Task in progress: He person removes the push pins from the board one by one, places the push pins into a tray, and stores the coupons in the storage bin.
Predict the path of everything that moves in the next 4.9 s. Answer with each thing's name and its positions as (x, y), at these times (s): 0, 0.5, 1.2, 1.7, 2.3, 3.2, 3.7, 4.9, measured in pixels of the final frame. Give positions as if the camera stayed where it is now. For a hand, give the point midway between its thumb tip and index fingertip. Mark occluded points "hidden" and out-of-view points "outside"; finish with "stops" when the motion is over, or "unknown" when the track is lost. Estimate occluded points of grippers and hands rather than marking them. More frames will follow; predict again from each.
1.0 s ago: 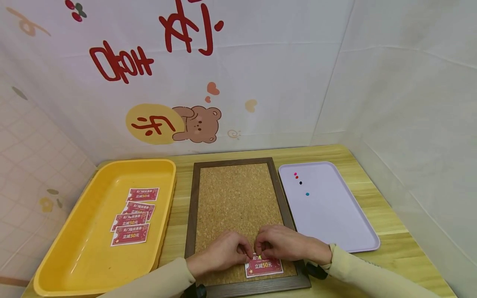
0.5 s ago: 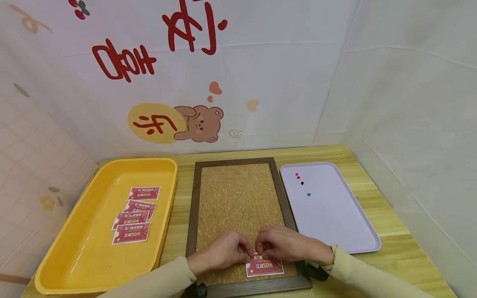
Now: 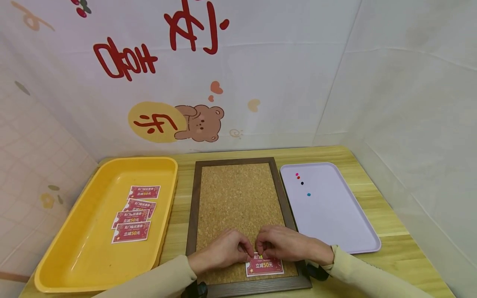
red discount coupon: (265, 265) (265, 265) (265, 264) (262, 259) (260, 246) (217, 217) (181, 202) (142, 205)
yellow push pin: (260, 255) (260, 255) (260, 253) (262, 245) (272, 228) (296, 199) (308, 192) (321, 194)
left hand: (251, 263) (251, 263) (250, 263) (251, 256) (247, 238) (201, 206) (164, 194) (124, 200)
right hand: (263, 258) (262, 259) (263, 260) (267, 250) (275, 230) (299, 200) (310, 193) (324, 195)

